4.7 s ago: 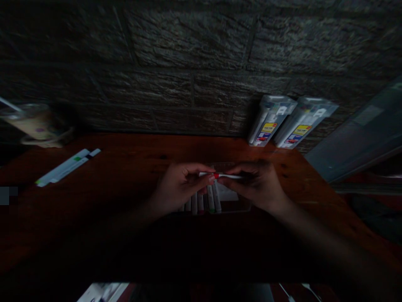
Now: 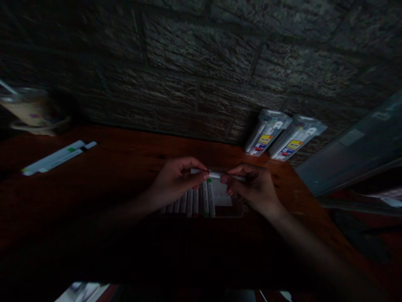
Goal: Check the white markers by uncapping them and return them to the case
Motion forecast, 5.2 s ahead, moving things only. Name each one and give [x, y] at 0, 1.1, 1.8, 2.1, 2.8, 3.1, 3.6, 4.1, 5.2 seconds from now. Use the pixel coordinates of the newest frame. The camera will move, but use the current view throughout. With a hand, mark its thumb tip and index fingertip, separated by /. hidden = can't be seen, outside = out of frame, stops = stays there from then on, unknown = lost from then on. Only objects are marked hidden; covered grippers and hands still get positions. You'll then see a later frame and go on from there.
white marker with red band: [216, 174] [218, 178] [208, 163] [211, 163] [219, 161] [219, 163] [219, 169] [217, 180] [212, 174]
left hand: [209, 175]/[207, 173] [213, 179]/[214, 177] [198, 157]/[203, 157] [194, 154]/[201, 156] [201, 160]/[211, 155] [202, 161]/[208, 158] [208, 169]/[211, 167] [213, 181]/[212, 180] [204, 165]/[207, 172]
right hand: [222, 178]/[225, 179] [219, 181]/[222, 179] [231, 168]/[229, 165] [236, 165]/[231, 163] [239, 159]/[239, 162] [240, 159]/[239, 163] [228, 172]/[227, 168] [219, 184]/[220, 181] [223, 180]/[223, 177]

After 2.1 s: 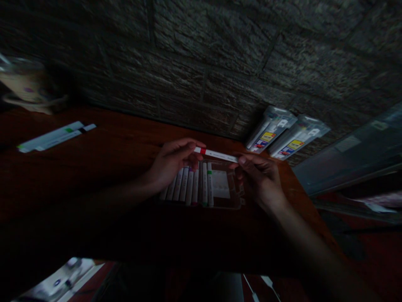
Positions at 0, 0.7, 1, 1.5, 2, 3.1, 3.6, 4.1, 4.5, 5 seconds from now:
white marker with red band: [214, 154] [222, 153] [221, 155] [221, 161] [218, 172] [215, 165] [212, 160] [207, 157] [203, 156] [216, 179]
left hand: [198, 144]/[205, 147] [205, 150]/[215, 147] [205, 152]/[211, 150] [210, 161]/[213, 159] [214, 173]/[213, 171] [207, 156]/[210, 163] [203, 151]/[204, 157] [202, 145]/[198, 150] [205, 148]/[201, 154] [217, 187]/[226, 176]
right hand: [239, 158]/[234, 157] [242, 153]/[241, 157] [243, 153]/[241, 157] [230, 165]/[229, 161] [220, 176]/[221, 173] [225, 172]/[225, 169] [233, 167]/[229, 171] [231, 172]/[222, 163] [218, 179]/[212, 172] [215, 185]/[209, 179]

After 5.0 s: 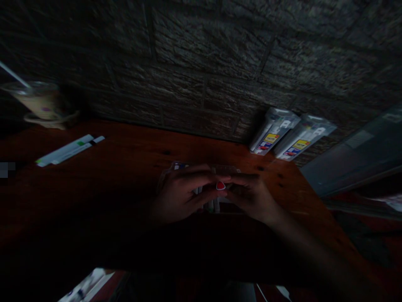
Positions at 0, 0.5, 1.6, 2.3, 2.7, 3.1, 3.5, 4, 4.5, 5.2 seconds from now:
white marker with red band: [220, 185] [225, 199] [222, 189] [214, 167] [215, 165] [228, 168] [226, 187] [224, 193] [223, 194] [230, 170]
left hand: [222, 193]/[230, 182] [223, 196]/[237, 192] [219, 195]/[232, 186] [206, 151]/[209, 154] [211, 158]/[211, 157] [215, 172]/[216, 169] [214, 181]/[216, 179] [216, 185]/[219, 181] [218, 185]/[219, 182] [213, 175]/[215, 170]
right hand: [220, 191]/[214, 185] [222, 191]/[217, 186] [227, 182]/[222, 175] [224, 182]/[220, 180] [226, 178]/[224, 173] [242, 169]/[244, 163] [227, 200]/[227, 185] [224, 209]/[224, 190] [225, 209]/[223, 192] [245, 170]/[247, 170]

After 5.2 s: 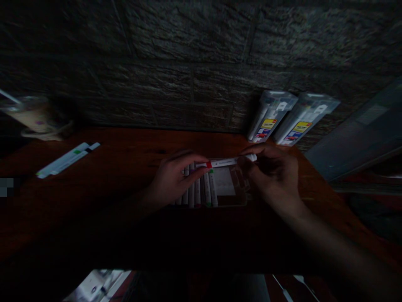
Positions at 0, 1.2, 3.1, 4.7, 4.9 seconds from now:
white marker with red band: [222, 162] [221, 174] [226, 190] [218, 185] [218, 185]
white marker with black band: [78, 159] [78, 159] [78, 159] [125, 150] [175, 133]
left hand: [207, 169]/[209, 164] [227, 217]/[233, 206] [221, 206]/[223, 208] [142, 141]/[144, 141] [168, 123]/[173, 125]
right hand: [238, 160]/[240, 160] [223, 168]/[222, 152] [219, 169]/[217, 166] [236, 156]/[230, 150] [236, 152]/[230, 151]

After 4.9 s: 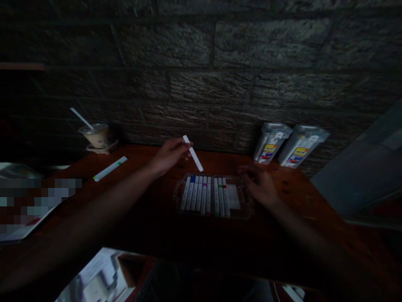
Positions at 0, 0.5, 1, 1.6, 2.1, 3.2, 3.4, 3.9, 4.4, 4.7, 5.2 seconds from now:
white marker with black band: [193, 154] [220, 170] [221, 167] [222, 170] stops
left hand: [190, 146]/[192, 147] [214, 168]/[212, 164] [210, 169]/[215, 165] [213, 172]/[217, 167] [211, 172]/[216, 173] [210, 173]/[216, 167] [209, 170]/[216, 168] [212, 175]/[216, 168] [211, 174]/[215, 168] [210, 169]/[215, 171] [209, 171]/[215, 168]
right hand: [241, 170]/[237, 169] [231, 178]/[229, 172] [241, 168]/[242, 168] [242, 168]/[242, 168] [241, 170]/[241, 169] [243, 167]/[244, 169] stops

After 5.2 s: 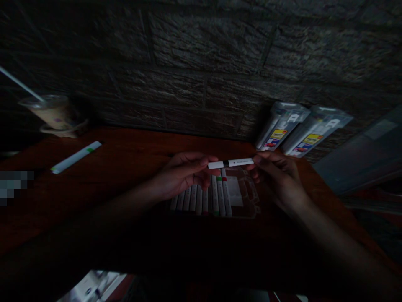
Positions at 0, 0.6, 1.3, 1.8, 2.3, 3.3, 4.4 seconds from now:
white marker with black band: [231, 163] [231, 162] [231, 161] [231, 162] [229, 162] [223, 166] [228, 181]
left hand: [209, 162]/[217, 159] [212, 165]/[217, 158] [215, 170]/[218, 157] [210, 159]/[217, 158] [215, 169]/[218, 159] [213, 164]/[212, 166] [223, 182]/[219, 181]
right hand: [253, 157]/[252, 161] [254, 158]/[253, 161] [253, 157]/[253, 160] [255, 156]/[254, 159] [255, 157]/[254, 160] [244, 167]/[245, 168] [230, 184]/[229, 181]

